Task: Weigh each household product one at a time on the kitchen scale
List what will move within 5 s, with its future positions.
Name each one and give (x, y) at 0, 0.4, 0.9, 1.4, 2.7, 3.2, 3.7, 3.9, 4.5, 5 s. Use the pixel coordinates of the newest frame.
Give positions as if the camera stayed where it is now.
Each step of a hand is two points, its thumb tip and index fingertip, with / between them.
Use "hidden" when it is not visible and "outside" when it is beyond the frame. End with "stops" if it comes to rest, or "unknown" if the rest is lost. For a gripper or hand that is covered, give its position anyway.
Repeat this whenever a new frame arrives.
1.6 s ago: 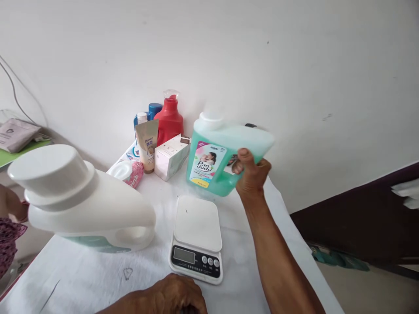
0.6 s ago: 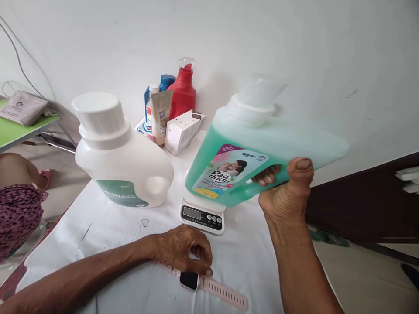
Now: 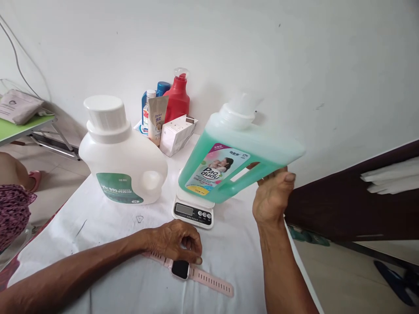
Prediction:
green detergent jug: (229, 158) (227, 159) (227, 159) (227, 159) (292, 156) (274, 137) (269, 135) stops
white cardboard box: (177, 135) (177, 135) (177, 135) (177, 135) (177, 135) (177, 135) (177, 135) (177, 135) (175, 138) (201, 145)

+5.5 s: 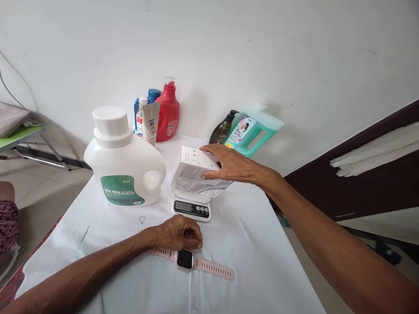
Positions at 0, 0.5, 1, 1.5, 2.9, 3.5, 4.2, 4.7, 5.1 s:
white cardboard box: (200, 173) (203, 171) (203, 171) (203, 171) (224, 158) (230, 147) stops
beige squeeze tube: (151, 122) (151, 122) (151, 122) (151, 122) (151, 122) (151, 122) (151, 122) (152, 122) (168, 124)
right hand: (201, 178)/(198, 152) (243, 188)/(233, 199) (227, 193)/(227, 207) (226, 193)/(227, 207) (235, 164)/(241, 151) (228, 148)/(246, 151) (158, 135)/(172, 124) (139, 134)/(151, 127) (153, 135)/(168, 130)

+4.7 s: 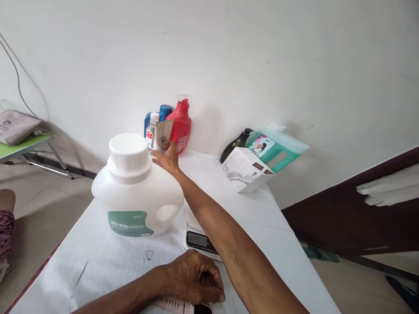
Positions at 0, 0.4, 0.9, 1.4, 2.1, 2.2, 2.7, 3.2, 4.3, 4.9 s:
beige squeeze tube: (164, 138) (182, 143) (229, 192) (231, 184) (231, 184) (231, 184) (231, 184) (231, 184) (233, 133) (237, 138)
left hand: (220, 304)/(223, 299) (223, 305)/(221, 300) (225, 308)/(220, 304) (225, 306)/(219, 302) (240, 307)/(224, 301) (241, 306)/(224, 300) (243, 310)/(228, 303) (239, 223)/(219, 189) (228, 148)/(223, 143) (258, 163)/(245, 150)
right hand: (149, 151)/(162, 143) (165, 153)/(181, 148) (214, 199)/(231, 187) (233, 205)/(242, 190) (263, 220)/(247, 228) (263, 220)/(247, 228) (261, 218)/(249, 229) (261, 221)/(251, 233) (252, 218)/(251, 234) (252, 220)/(248, 234)

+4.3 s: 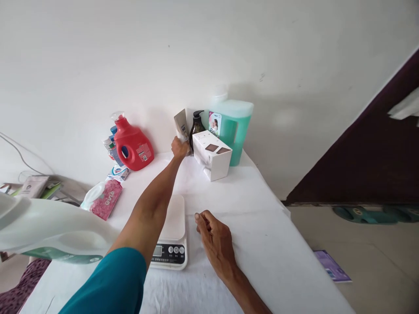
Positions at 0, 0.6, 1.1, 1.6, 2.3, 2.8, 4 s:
white detergent jug: (52, 231) (52, 231) (52, 231) (43, 251) (29, 280) (64, 211) (137, 186)
left hand: (187, 143)/(182, 140) (195, 152)/(184, 143) (138, 282)/(133, 253) unknown
right hand: (196, 213)/(204, 231) (194, 215)/(200, 231) (190, 221)/(196, 233) (189, 222)/(196, 234) (190, 219)/(196, 232) (192, 215)/(197, 231) (196, 210)/(197, 227)

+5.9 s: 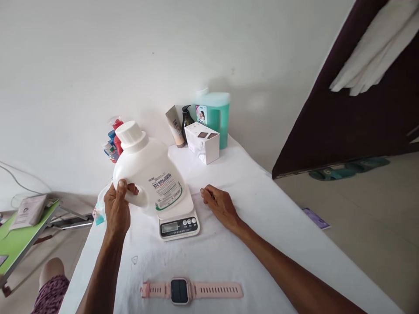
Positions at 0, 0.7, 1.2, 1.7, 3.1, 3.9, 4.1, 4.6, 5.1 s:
red detergent jug: (118, 138) (118, 138) (118, 138) (118, 138) (138, 172) (160, 176) (160, 176) (162, 173) (162, 173)

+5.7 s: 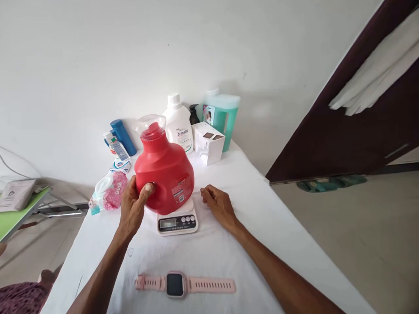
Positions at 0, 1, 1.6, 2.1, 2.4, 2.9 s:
red detergent jug: (164, 174) (181, 141) (179, 147) stops
pink wet wipes pack: (109, 192) (109, 192) (109, 192) (109, 192) (99, 199) (113, 210)
left hand: (147, 184)/(147, 188) (175, 133)/(163, 148) (160, 152)/(147, 147) (120, 201)/(96, 197) (113, 198)/(98, 194) (118, 208)/(115, 196)

